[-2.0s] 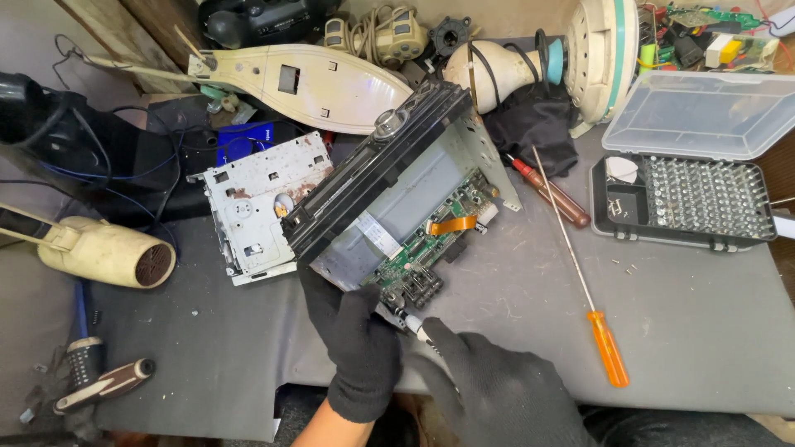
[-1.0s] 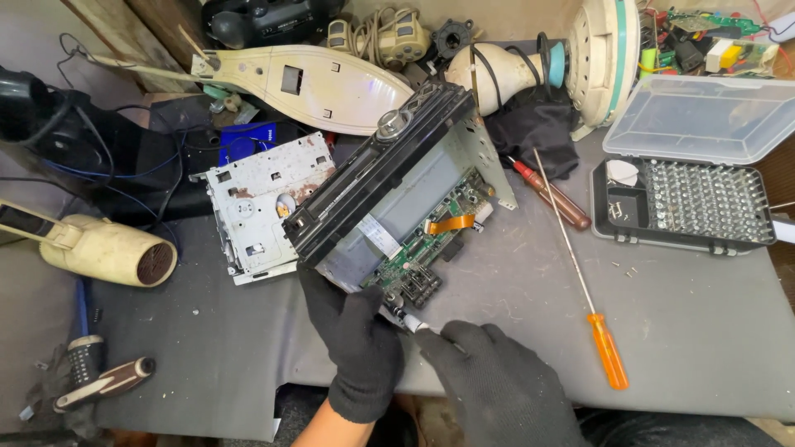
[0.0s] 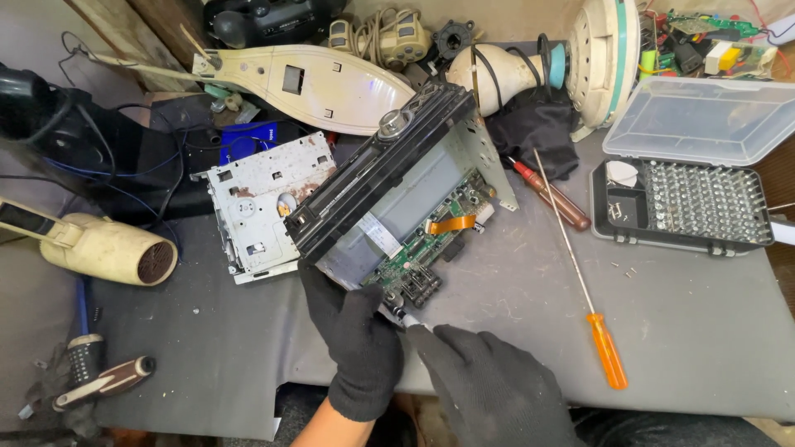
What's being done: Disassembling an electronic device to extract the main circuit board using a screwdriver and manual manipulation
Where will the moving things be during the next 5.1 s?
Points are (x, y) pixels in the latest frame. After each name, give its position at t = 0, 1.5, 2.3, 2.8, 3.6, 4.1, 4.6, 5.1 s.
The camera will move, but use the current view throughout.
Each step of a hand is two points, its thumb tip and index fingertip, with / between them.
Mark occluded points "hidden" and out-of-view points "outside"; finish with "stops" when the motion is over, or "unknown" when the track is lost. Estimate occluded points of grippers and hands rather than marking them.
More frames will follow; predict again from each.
white and black precision screwdriver: (415, 325) (417, 324) (417, 326) (419, 323) (437, 338) stops
right hand: (434, 356)/(415, 326) (440, 342)/(422, 316) (440, 364)/(410, 332) (438, 343)/(414, 328) (434, 352)/(439, 318) (432, 346)/(436, 317) (434, 350)/(430, 313) (435, 345)/(434, 325)

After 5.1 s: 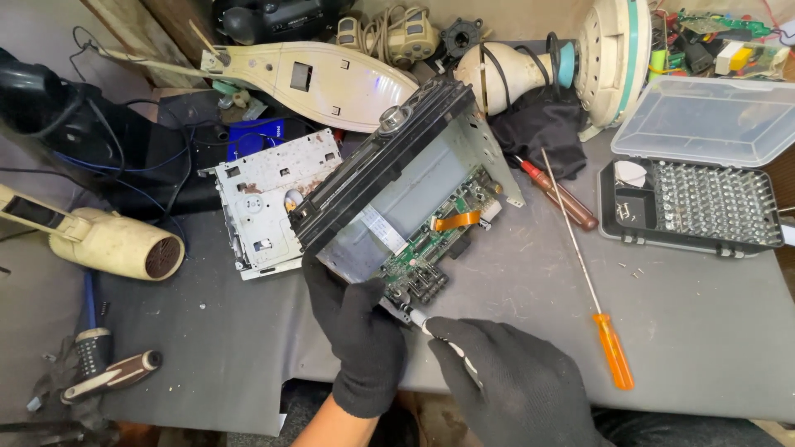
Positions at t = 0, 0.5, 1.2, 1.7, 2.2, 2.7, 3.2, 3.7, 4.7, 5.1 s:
open car stereo chassis with green circuit board: (411, 201) (429, 216) (477, 247) (473, 249) (472, 244) (453, 239) (461, 246) (500, 200) (444, 227) (424, 217)
white and black precision screwdriver: (437, 333) (514, 295) (438, 346) (444, 335) (448, 349) (624, 227) (587, 232) (617, 243) (521, 308) (526, 302)
left hand: (374, 286)/(338, 228) (366, 274)/(355, 218) (398, 271)/(398, 215) (398, 265)/(403, 214) (398, 266)/(402, 213) (376, 270)/(387, 214) (369, 252)/(385, 199) (357, 272)/(367, 200) (395, 244)/(388, 233) (380, 236)/(368, 226)
right hand: (439, 340)/(438, 320) (510, 315)/(509, 298) (423, 369)/(427, 297) (424, 355)/(425, 298) (432, 360)/(429, 297) (571, 255)/(582, 232) (548, 258)/(554, 271) (561, 261)/(550, 267) (485, 296)/(490, 281) (503, 298)/(481, 296)

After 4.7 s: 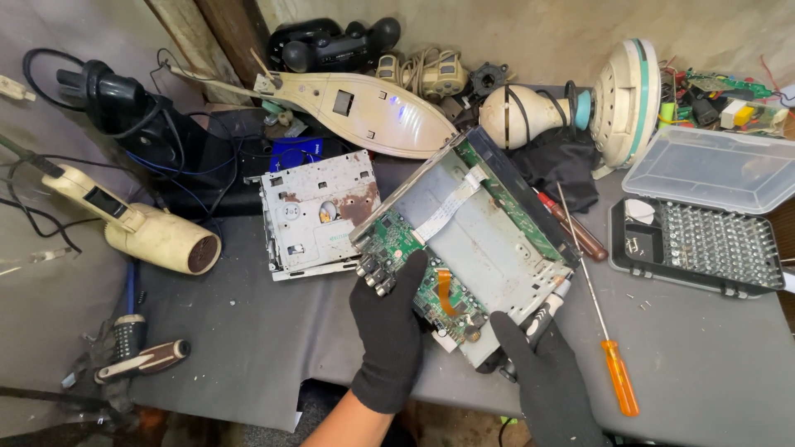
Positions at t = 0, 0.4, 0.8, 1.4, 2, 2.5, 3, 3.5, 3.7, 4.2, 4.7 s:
open car stereo chassis with green circuit board: (466, 246) (449, 235) (456, 237) (474, 233) (485, 226) (465, 254) (451, 284) (443, 265) (433, 267) stops
white and black precision screwdriver: (534, 325) (538, 321) (530, 334) (506, 271) (493, 289) (507, 299) (539, 262) (615, 235) (581, 236) (581, 279) (564, 265)
left hand: (420, 258)/(413, 248) (408, 249)/(396, 240) (422, 242)/(407, 230) (443, 234)/(422, 214) (436, 250)/(421, 217) (430, 245)/(390, 203) (427, 255)/(417, 208) (435, 226)/(466, 197) (428, 220)/(486, 192) (447, 219)/(486, 201) (445, 220)/(476, 202)
right hand: (501, 312)/(506, 300) (517, 315)/(495, 314) (504, 349)/(488, 359) (520, 303)/(522, 261) (493, 302)/(502, 266) (511, 314)/(520, 282) (543, 301)/(572, 239) (644, 227)/(592, 273) (592, 249)/(558, 281) (594, 304)/(596, 276) (566, 276)/(578, 250)

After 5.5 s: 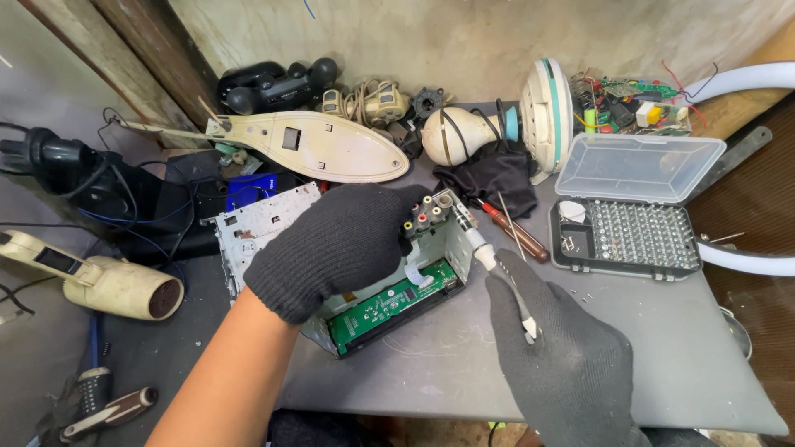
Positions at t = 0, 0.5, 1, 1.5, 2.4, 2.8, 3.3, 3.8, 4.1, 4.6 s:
left hand: (392, 241)/(430, 211) (395, 238)/(421, 218) (388, 243)/(450, 200) (394, 237)/(447, 193) (393, 240)/(445, 200) (392, 240)/(445, 202) (399, 236)/(446, 200) (424, 237)/(423, 217) (410, 233)/(409, 225) (414, 231)/(416, 223)
right hand: (502, 283)/(506, 254) (503, 281)/(501, 250) (506, 287)/(509, 259) (498, 290)/(506, 259) (500, 285)/(497, 256) (499, 285)/(492, 260) (503, 285)/(489, 269) (495, 288)/(494, 258) (491, 288)/(505, 255) (499, 288)/(510, 257)

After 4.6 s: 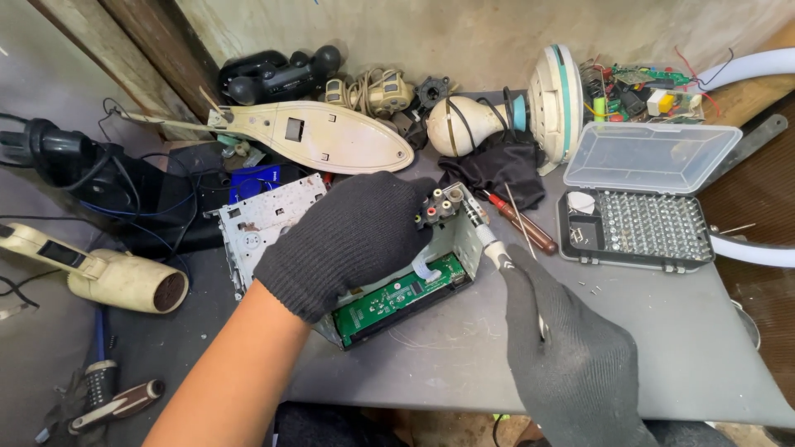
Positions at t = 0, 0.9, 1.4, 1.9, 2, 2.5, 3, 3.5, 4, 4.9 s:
open car stereo chassis with green circuit board: (393, 274) (395, 274) (395, 274) (392, 274) (392, 273) (377, 257) (358, 258) (393, 288) (352, 347) (421, 296)
white and black precision screwdriver: (503, 262) (504, 260) (505, 265) (506, 266) (509, 267) (505, 287) (560, 293) (567, 259) (555, 265) (518, 271)
left hand: (421, 222)/(424, 214) (427, 225)/(432, 203) (427, 224)/(428, 209) (426, 230)/(422, 211) (425, 227)/(417, 214) (403, 203)/(392, 203) (327, 206)/(329, 222) (343, 277)/(341, 269) (299, 385)/(294, 348) (390, 330)/(359, 264)
right hand: (510, 280)/(522, 248) (507, 285)/(522, 243) (507, 283)/(509, 254) (508, 281)/(506, 258) (508, 281)/(508, 260) (511, 306)/(505, 286) (572, 308)/(557, 289) (588, 275)/(557, 242) (572, 282)/(547, 250) (525, 288)/(515, 258)

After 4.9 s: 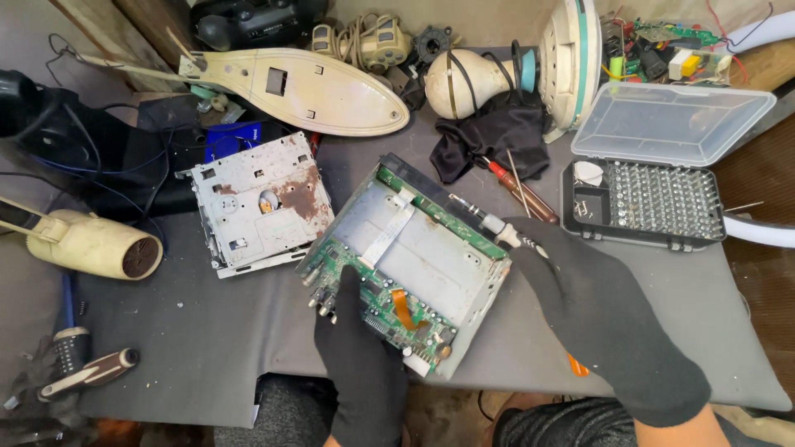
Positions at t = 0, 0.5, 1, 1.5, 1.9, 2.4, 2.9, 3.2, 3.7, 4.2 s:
open car stereo chassis with green circuit board: (410, 263) (417, 240) (427, 238) (437, 236) (437, 236) (435, 230) stops
white and black precision screwdriver: (515, 238) (513, 242) (525, 229) (526, 228) (527, 229) (514, 235) (501, 262) (489, 258) (487, 288) (493, 285)
left hand: (375, 298)/(343, 227) (384, 256)/(355, 229) (403, 284)/(410, 254) (404, 309)/(426, 294) (331, 309)/(335, 284) (353, 284)/(358, 275) (483, 270)/(476, 253) (483, 244)/(478, 263) (493, 267)/(484, 307) (499, 270)/(493, 292)
right hand: (522, 257)/(513, 224) (504, 256)/(506, 232) (521, 245)/(519, 222) (527, 247)/(533, 220) (530, 250)/(531, 221) (518, 254)/(517, 229) (502, 281)/(508, 253) (486, 287)/(502, 263) (532, 236)/(513, 218) (526, 233)/(508, 228)

